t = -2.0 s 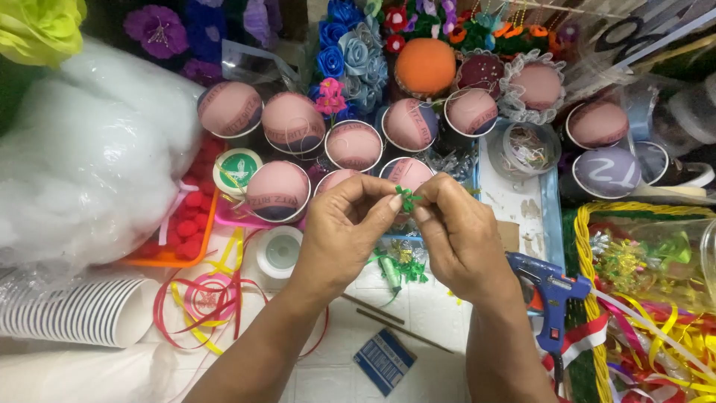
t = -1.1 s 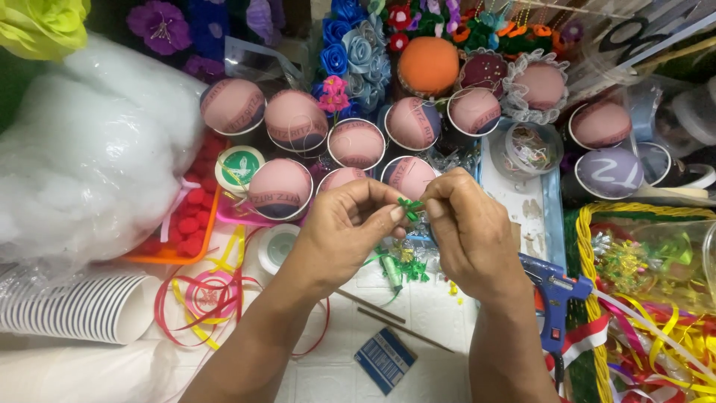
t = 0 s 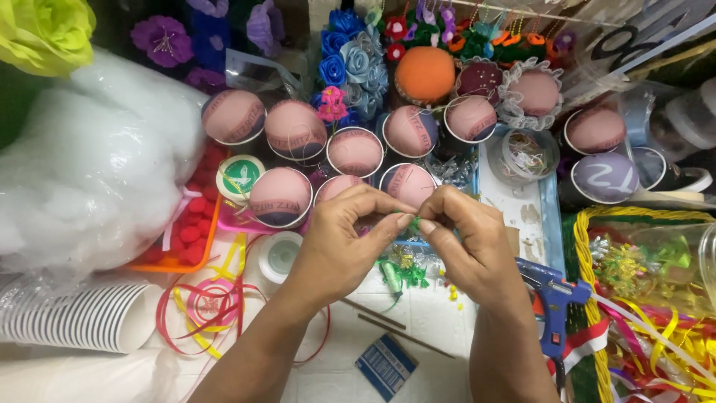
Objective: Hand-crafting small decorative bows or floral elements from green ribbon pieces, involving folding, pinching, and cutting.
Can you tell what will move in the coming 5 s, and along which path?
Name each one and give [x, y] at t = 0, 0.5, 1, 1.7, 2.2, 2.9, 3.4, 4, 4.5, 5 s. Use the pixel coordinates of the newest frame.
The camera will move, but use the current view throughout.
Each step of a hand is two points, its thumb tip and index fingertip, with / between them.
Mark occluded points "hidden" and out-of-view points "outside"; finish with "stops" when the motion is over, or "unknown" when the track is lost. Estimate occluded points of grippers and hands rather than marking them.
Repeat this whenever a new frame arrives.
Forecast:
small green ribbon bow: [413, 223] [407, 210] [412, 218] [408, 206] [408, 203] [415, 209] [412, 216] [407, 216] [408, 206] [420, 209]
left hand: [407, 217]/[412, 208] [397, 210]/[403, 199] [407, 223]/[409, 216] [402, 202]/[404, 205] [404, 202]/[405, 204] [410, 210]/[409, 200] [410, 205]/[415, 196] [399, 200]/[404, 200] [399, 196]/[404, 196] [411, 204]/[416, 206]
right hand: [424, 215]/[422, 228] [423, 215]/[412, 219] [422, 217]/[418, 229] [414, 221]/[411, 232] [411, 213]/[409, 225] [416, 213]/[415, 223] [426, 209]/[418, 225] [422, 207]/[414, 222] [419, 210]/[409, 211] [428, 205]/[418, 216]

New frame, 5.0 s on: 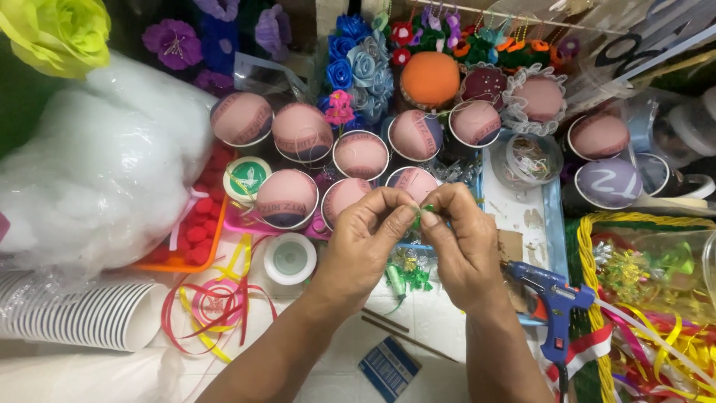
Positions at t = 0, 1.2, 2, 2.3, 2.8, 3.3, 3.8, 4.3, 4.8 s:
small green ribbon bow: [424, 212] [428, 196] [428, 195] [424, 196] [417, 205] [415, 206] [405, 214] [411, 215] [404, 220]
left hand: [416, 207]/[420, 209] [418, 215]/[409, 183] [416, 220]/[413, 174] [406, 215]/[406, 183] [399, 216]/[404, 184] [401, 206]/[420, 184] [400, 202]/[405, 205] [405, 201]/[411, 207] [402, 203]/[408, 212]
right hand: [432, 208]/[423, 219] [437, 199]/[433, 203] [434, 202]/[430, 208] [432, 203]/[426, 213] [429, 210]/[423, 219] [427, 207]/[419, 211] [419, 211]/[410, 224] [422, 213]/[417, 220] [419, 217]/[412, 225]

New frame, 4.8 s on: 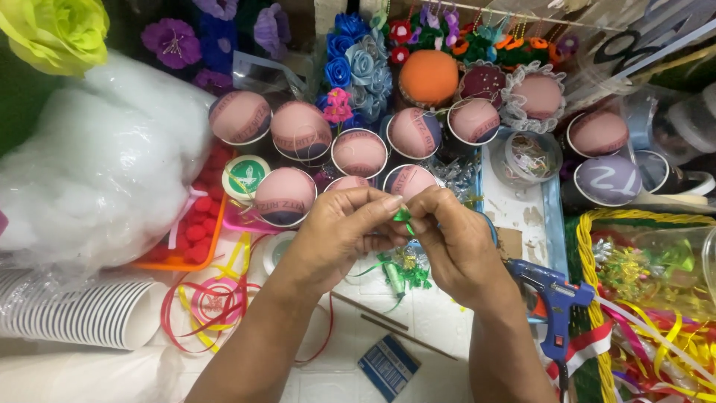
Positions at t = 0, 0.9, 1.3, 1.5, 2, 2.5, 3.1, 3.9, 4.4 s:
small green ribbon bow: [403, 217] [410, 203] [407, 214] [408, 218] [406, 228] [406, 232] [413, 201] [411, 196] [410, 191]
left hand: [401, 200]/[407, 210] [405, 191]/[412, 199] [407, 202]/[409, 207] [404, 206]/[409, 214] [404, 222]/[408, 225] [401, 225]/[409, 226] [402, 209]/[408, 210] [407, 208]/[412, 208] [402, 202]/[413, 200]
right hand: [417, 214]/[410, 222] [429, 202]/[420, 210] [423, 213]/[415, 217] [425, 217]/[415, 222] [422, 227]/[414, 235] [420, 230]/[415, 238] [423, 202]/[414, 209] stops

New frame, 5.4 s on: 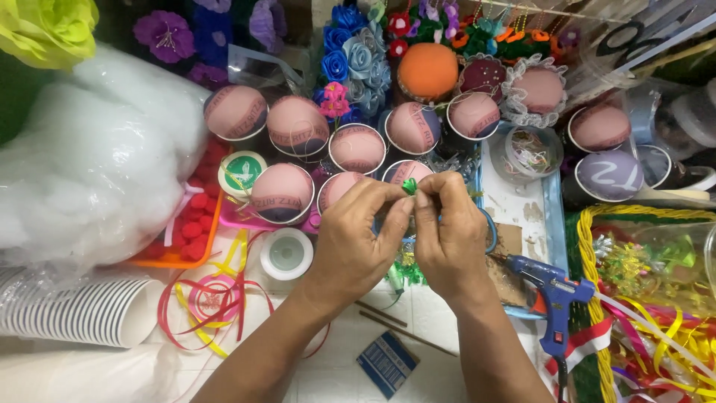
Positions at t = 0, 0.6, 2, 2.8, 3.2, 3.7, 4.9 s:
small green ribbon bow: [409, 187] [400, 192] [408, 217] [396, 191] [405, 194] [415, 225] [411, 218]
left hand: [409, 198]/[409, 200] [396, 191]/[402, 199] [410, 223]/[413, 230] [393, 189]/[396, 200] [401, 192]/[404, 202] [416, 230]/[419, 235] [411, 210]/[418, 223]
right hand: [429, 189]/[418, 196] [419, 202]/[407, 201] [422, 212]/[405, 213] [410, 209]/[405, 211] [409, 207]/[410, 217] [428, 223]/[425, 233] [430, 206]/[425, 219]

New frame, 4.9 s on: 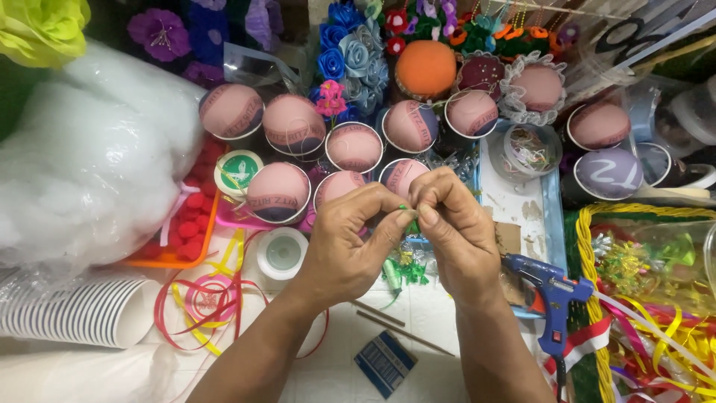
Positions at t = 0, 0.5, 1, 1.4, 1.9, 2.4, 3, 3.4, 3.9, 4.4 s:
small green ribbon bow: [408, 217] [407, 209] [407, 214] [414, 213] [408, 215] [406, 222] [422, 264] [418, 271] stops
long thin green ribbon: [389, 302] [389, 302] [389, 302] [389, 302] [389, 302] [389, 302] [389, 302] [389, 302] [358, 292] [353, 275]
light green thread spool: [392, 274] [392, 274] [392, 274] [392, 274] [392, 274] [392, 274] [392, 274] [392, 274] [392, 274] [371, 281]
left hand: [408, 209]/[415, 222] [400, 204]/[408, 222] [407, 215]/[406, 235] [386, 193]/[404, 195] [402, 212]/[404, 205] [399, 216]/[403, 210] [404, 249]/[408, 236] [372, 260]/[381, 252] [342, 271]/[353, 266] [332, 272]/[347, 264]
right hand: [427, 205]/[422, 218] [410, 225]/[413, 186] [422, 211]/[410, 216] [428, 206]/[418, 208] [418, 207]/[405, 211] [413, 209]/[404, 206] [433, 257]/[436, 264] [433, 278]/[431, 268] [391, 306]/[379, 292] [369, 321]/[370, 293]

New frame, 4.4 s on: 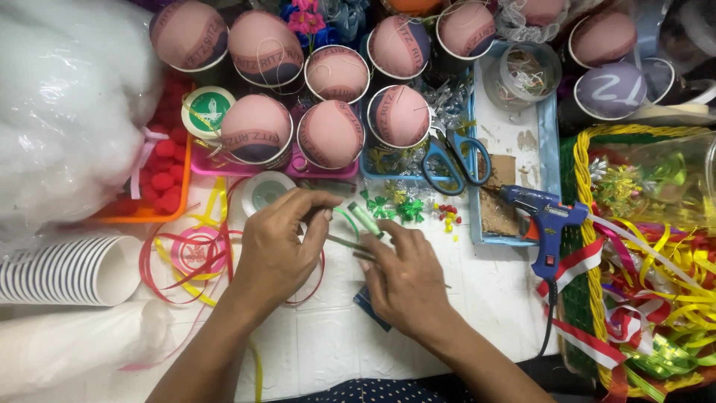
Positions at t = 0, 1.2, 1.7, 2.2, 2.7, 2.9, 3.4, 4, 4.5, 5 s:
long thin green ribbon: [346, 215] [416, 142] [462, 158] [504, 154] [539, 174] [539, 173] [552, 182] [584, 205] [438, 179] [417, 114]
white spool of green ribbon: [267, 195] hidden [266, 215] [255, 207] [260, 215] [253, 214] [247, 206] [230, 204] [217, 203] [217, 203]
light green thread spool: [365, 219] [351, 223] stops
left hand: [323, 211]/[339, 202] [361, 196]/[356, 180] [287, 231]/[283, 175] [263, 231]/[263, 175] [264, 243]/[270, 185] [238, 245]/[254, 192] [255, 226]/[261, 185] [232, 231]/[246, 183] [425, 221]/[459, 131] [401, 125]/[411, 103]
right hand: [365, 262]/[364, 233] [469, 147]/[430, 155] [588, 165]/[543, 157] [690, 166]/[649, 164] [671, 248]/[709, 258] [690, 243]/outside unknown

